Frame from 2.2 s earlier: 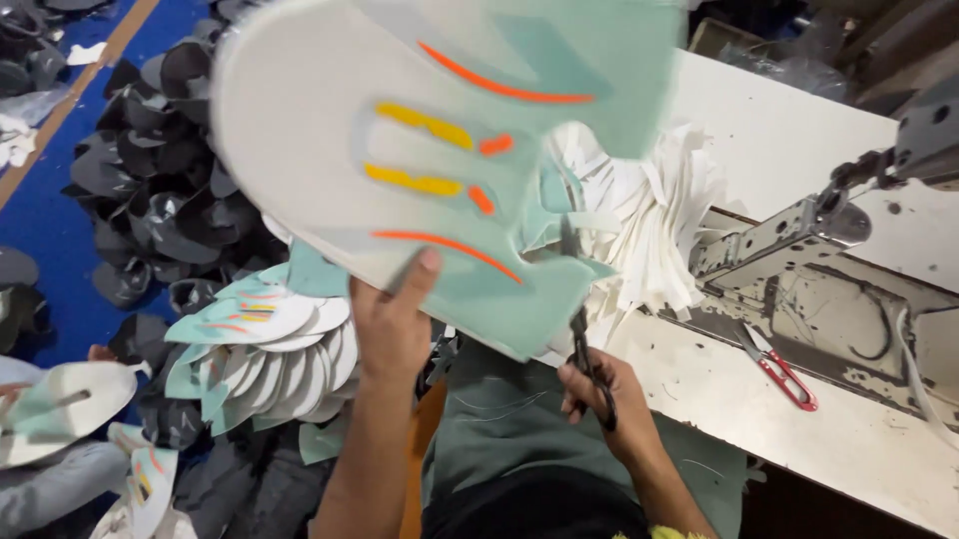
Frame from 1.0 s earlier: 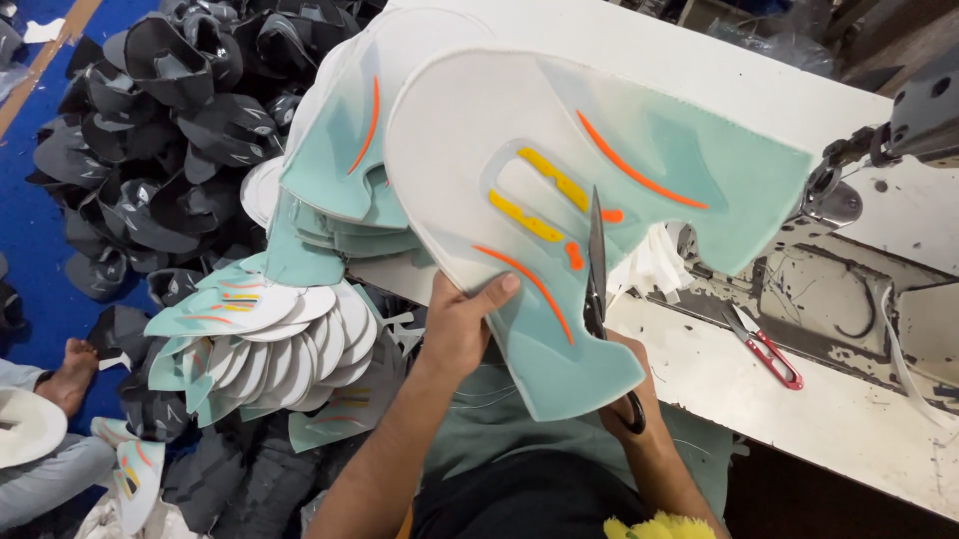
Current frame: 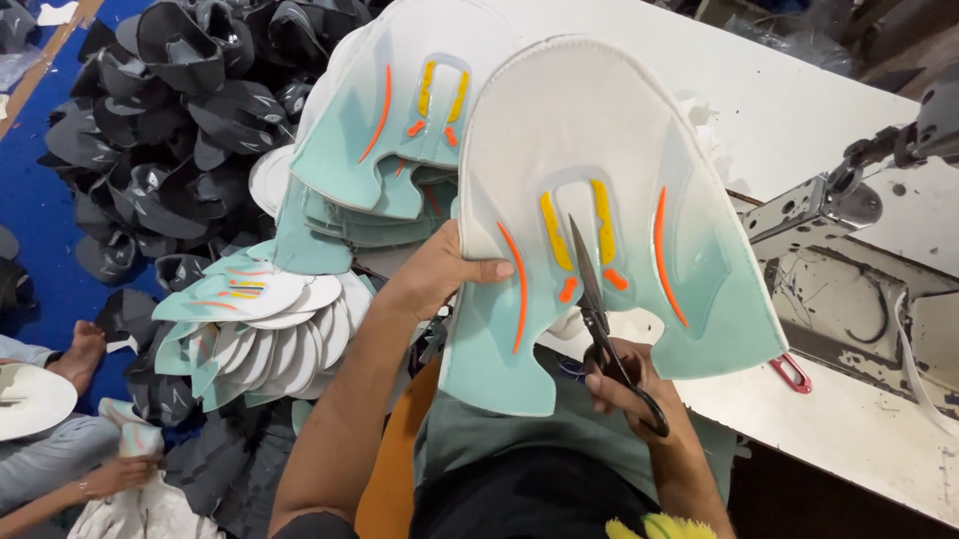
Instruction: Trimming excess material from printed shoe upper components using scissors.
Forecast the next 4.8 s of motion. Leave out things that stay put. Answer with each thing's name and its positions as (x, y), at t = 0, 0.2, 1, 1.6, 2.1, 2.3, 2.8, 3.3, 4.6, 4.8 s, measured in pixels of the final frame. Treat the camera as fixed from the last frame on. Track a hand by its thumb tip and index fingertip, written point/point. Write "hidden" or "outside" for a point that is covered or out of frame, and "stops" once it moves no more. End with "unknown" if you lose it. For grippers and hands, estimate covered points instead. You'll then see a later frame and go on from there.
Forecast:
large black-handled scissors: (596, 317) (594, 309) (586, 320) (581, 313) (575, 290) (569, 250) (583, 233) (599, 240) (587, 229) (584, 231)
mint and white printed shoe upper: (578, 228) (574, 218) (584, 260) (572, 269) (578, 282) (589, 279) (615, 247) (631, 249) (589, 212) (586, 214)
left hand: (508, 269)/(515, 231) (503, 255)/(509, 224) (518, 264)/(511, 211) (509, 249)/(501, 196) (510, 270)/(501, 228) (499, 272)/(505, 253) (517, 284)/(516, 254) (527, 288)/(523, 265) (534, 274)/(522, 233) (518, 249)/(520, 223)
right hand: (590, 378)/(591, 372) (588, 369)/(592, 367) (566, 372)/(569, 371) (570, 365)/(559, 351) (563, 364)/(555, 331) (582, 363)/(585, 323) (560, 354)/(565, 322) (580, 354)/(580, 336) (572, 361)/(570, 361) (577, 365)/(572, 369)

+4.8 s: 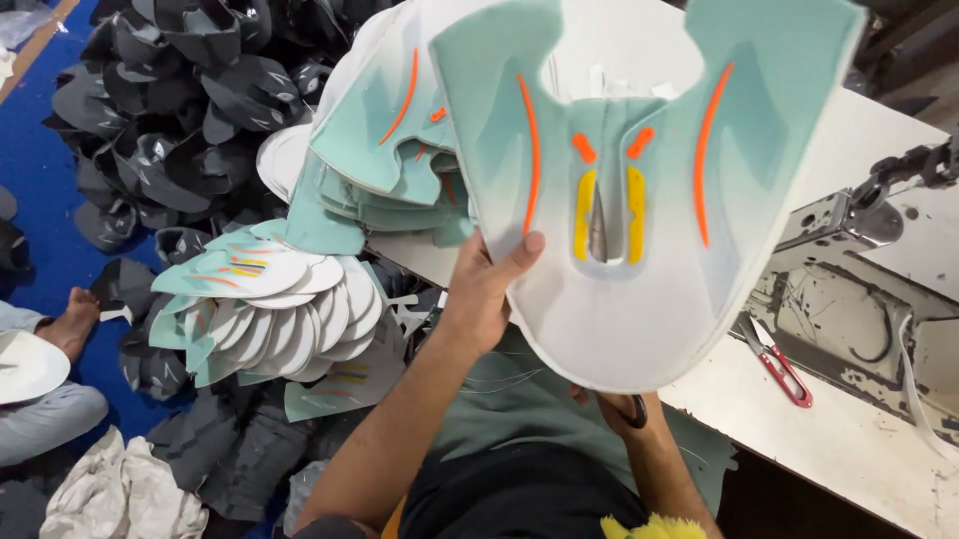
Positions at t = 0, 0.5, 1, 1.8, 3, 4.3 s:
large black-handled scissors: (598, 232) (608, 253) (619, 275) (617, 287) (621, 269) (627, 290)
mint and white printed shoe upper: (610, 214) (615, 243) (627, 288) (624, 315) (601, 333) (285, 278)
left hand: (539, 245)/(541, 219) (553, 271)/(551, 240) (552, 274)/(553, 251) (559, 294)/(566, 284) (558, 282)/(560, 246) (213, 149)/(170, 145)
right hand: (582, 366)/(576, 370) (591, 369)/(581, 347) (589, 348)/(596, 305) (588, 332)/(600, 300) (609, 334)/(612, 325) (597, 335)/(595, 346)

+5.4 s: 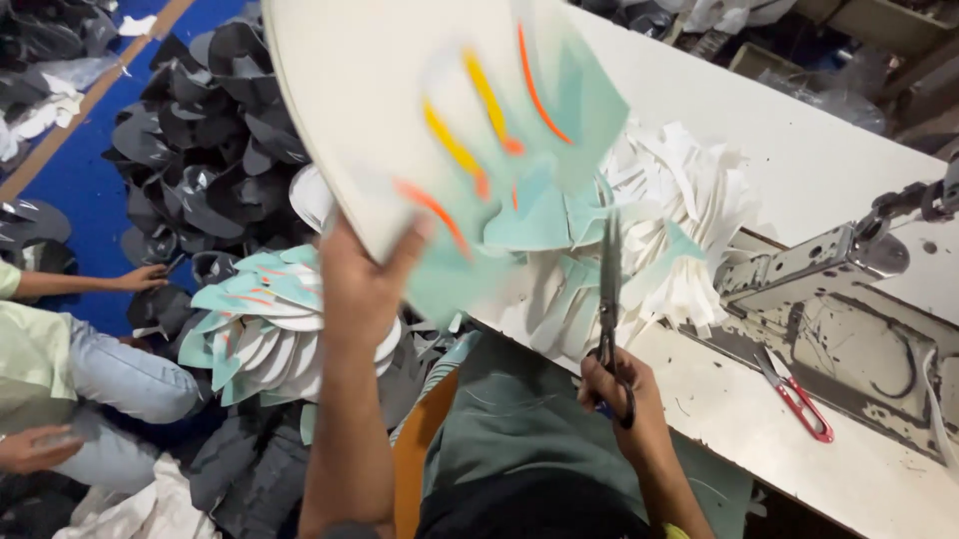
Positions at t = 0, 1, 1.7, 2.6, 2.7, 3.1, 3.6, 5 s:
large black-handled scissors: (608, 317) (610, 305) (606, 332) (603, 333) (602, 330) (593, 324) (595, 333) (585, 270)
mint and white printed shoe upper: (469, 117) (549, 214) (580, 220) (600, 248) (597, 247) (590, 234) (597, 264) (604, 283)
left hand: (415, 213)/(388, 184) (519, 283)/(519, 260) (516, 262)/(510, 223) (529, 268)/(521, 218) (528, 268)/(520, 219) (529, 231)/(512, 187) (537, 258)/(526, 218) (517, 261)/(517, 229)
right hand: (585, 360)/(583, 373) (582, 374)/(581, 360) (602, 393)/(601, 389) (593, 395)/(594, 387) (591, 391)/(596, 389) (580, 385)/(576, 379) (580, 393)/(582, 394) (594, 382)/(609, 342)

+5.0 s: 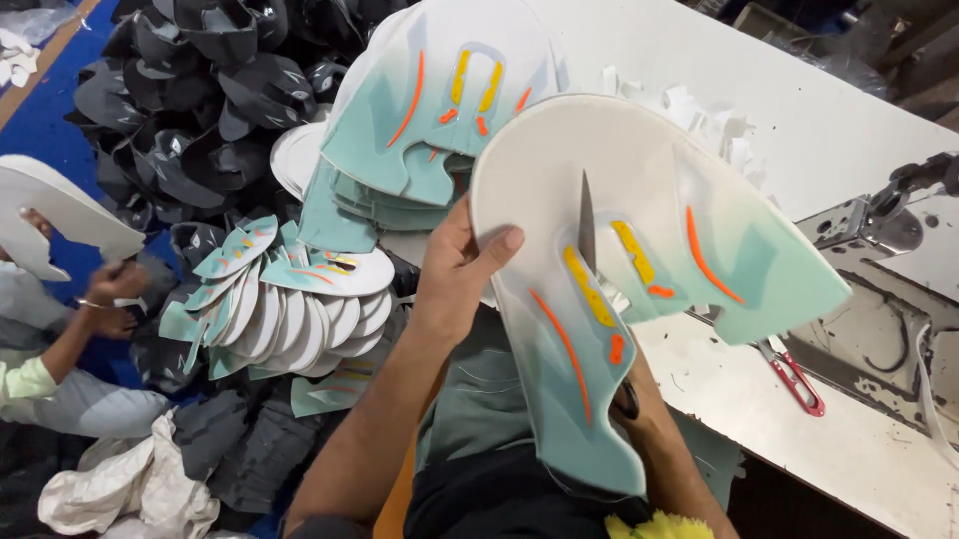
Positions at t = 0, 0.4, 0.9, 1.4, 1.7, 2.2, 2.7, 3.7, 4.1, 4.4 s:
large black-handled scissors: (589, 255) (600, 239) (603, 243) (621, 249) (606, 245) (606, 236) (620, 268) (627, 289) (624, 276) (614, 267)
mint and white printed shoe upper: (611, 269) (636, 257) (645, 252) (660, 245) (628, 227) (616, 217) (631, 278) (598, 332) (584, 329) (585, 341)
left hand: (521, 246)/(521, 212) (528, 261)/(524, 223) (537, 282)/(530, 248) (555, 275)/(549, 225) (550, 261)/(551, 222) (551, 245)/(547, 216) (562, 277)/(562, 253) (544, 295)/(554, 269) (539, 290)/(555, 261) (536, 304)/(542, 265)
right hand: (596, 369)/(612, 329) (596, 364)/(600, 332) (601, 366)/(597, 344) (589, 364)/(583, 345) (588, 366)/(583, 352) (593, 372)/(586, 364) (620, 334)/(595, 311) (619, 342)/(606, 326) (614, 341)/(606, 332) (604, 344)/(600, 343)

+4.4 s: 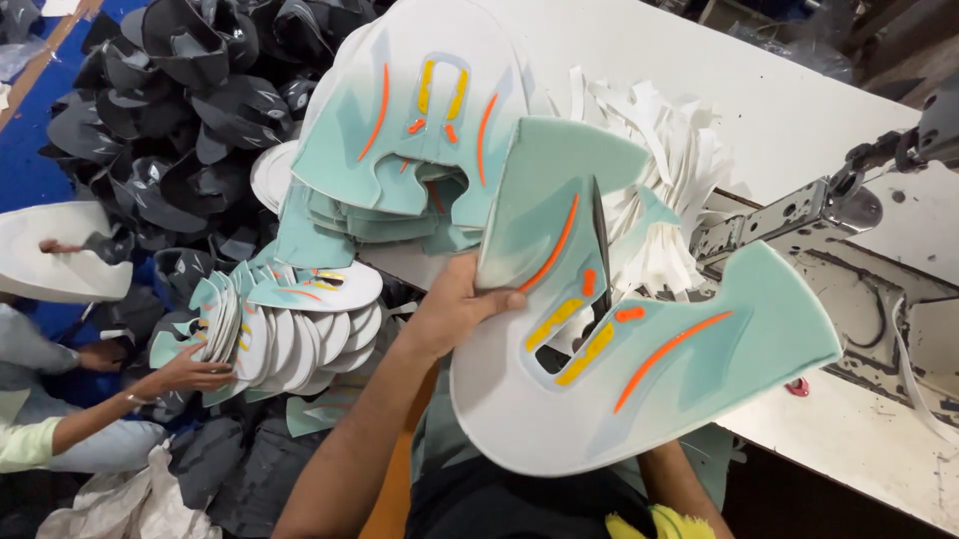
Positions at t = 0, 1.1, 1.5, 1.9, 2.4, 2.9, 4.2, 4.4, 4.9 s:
large black-handled scissors: (601, 262) (628, 290) (597, 297) (571, 290) (588, 293) (603, 301) (593, 318) stops
mint and white printed shoe upper: (569, 338) (270, 276) stops
mint and white printed shoe upper: (441, 91) (458, 93) (340, 106) (491, 171) (532, 192) (552, 209) (586, 228) (586, 229) (591, 242)
left hand: (521, 303)/(525, 264) (420, 144)/(344, 103) (385, 217)/(358, 184) (483, 260)/(474, 229) (514, 276)/(511, 248) (527, 287)/(527, 256) (516, 257)/(505, 223) (515, 260)/(505, 227) (519, 270)/(512, 237)
right hand: (594, 340)/(591, 338) (601, 332)/(597, 343) (580, 341)/(578, 352) (561, 389)/(553, 361) (578, 367)/(579, 344) (586, 352)/(574, 346) (585, 379)/(579, 366) (586, 374)/(583, 370) (580, 373)/(586, 374)

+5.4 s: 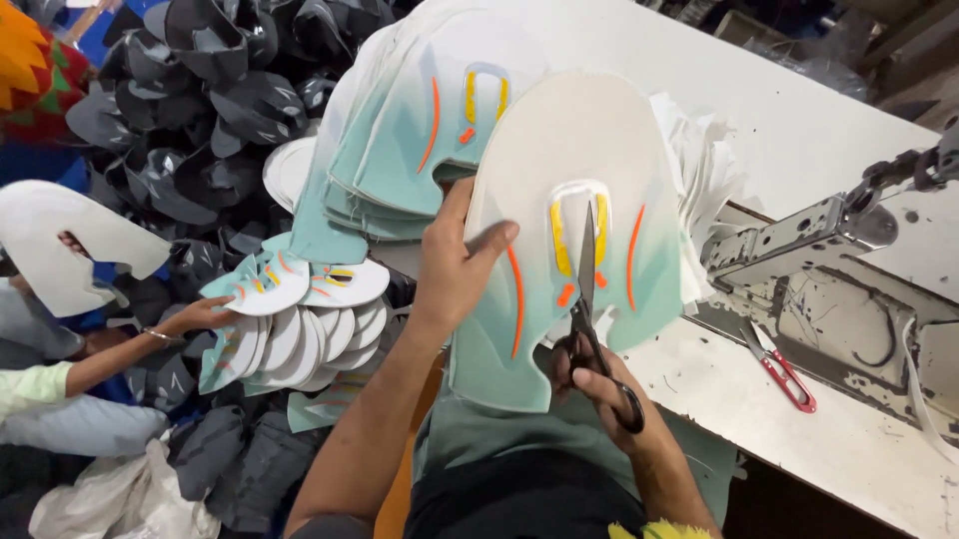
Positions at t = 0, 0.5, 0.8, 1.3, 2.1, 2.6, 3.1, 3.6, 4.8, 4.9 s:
large black-handled scissors: (584, 311) (589, 316) (583, 315) (586, 307) (579, 241) (585, 229) (584, 245) (580, 245) (584, 249) (572, 245)
mint and white printed shoe upper: (580, 234) (585, 256) (579, 253) (583, 266) (607, 267) (620, 237) (619, 259) (618, 245) (591, 230) (579, 223)
left hand: (513, 221)/(497, 175) (522, 244)/(512, 209) (516, 244)/(504, 211) (518, 257)/(510, 215) (504, 267)/(491, 216) (508, 278)/(497, 232) (509, 269)/(495, 217) (510, 280)/(499, 235) (527, 259)/(520, 221) (528, 260)/(520, 225)
right hand: (577, 372)/(564, 369) (575, 371)/(579, 377) (575, 369)/(570, 372) (577, 366)/(573, 363) (586, 362)/(575, 329) (581, 369)/(570, 360) (578, 365)/(567, 356) (576, 366)/(564, 354) (557, 335)/(544, 320) (577, 338)/(566, 324)

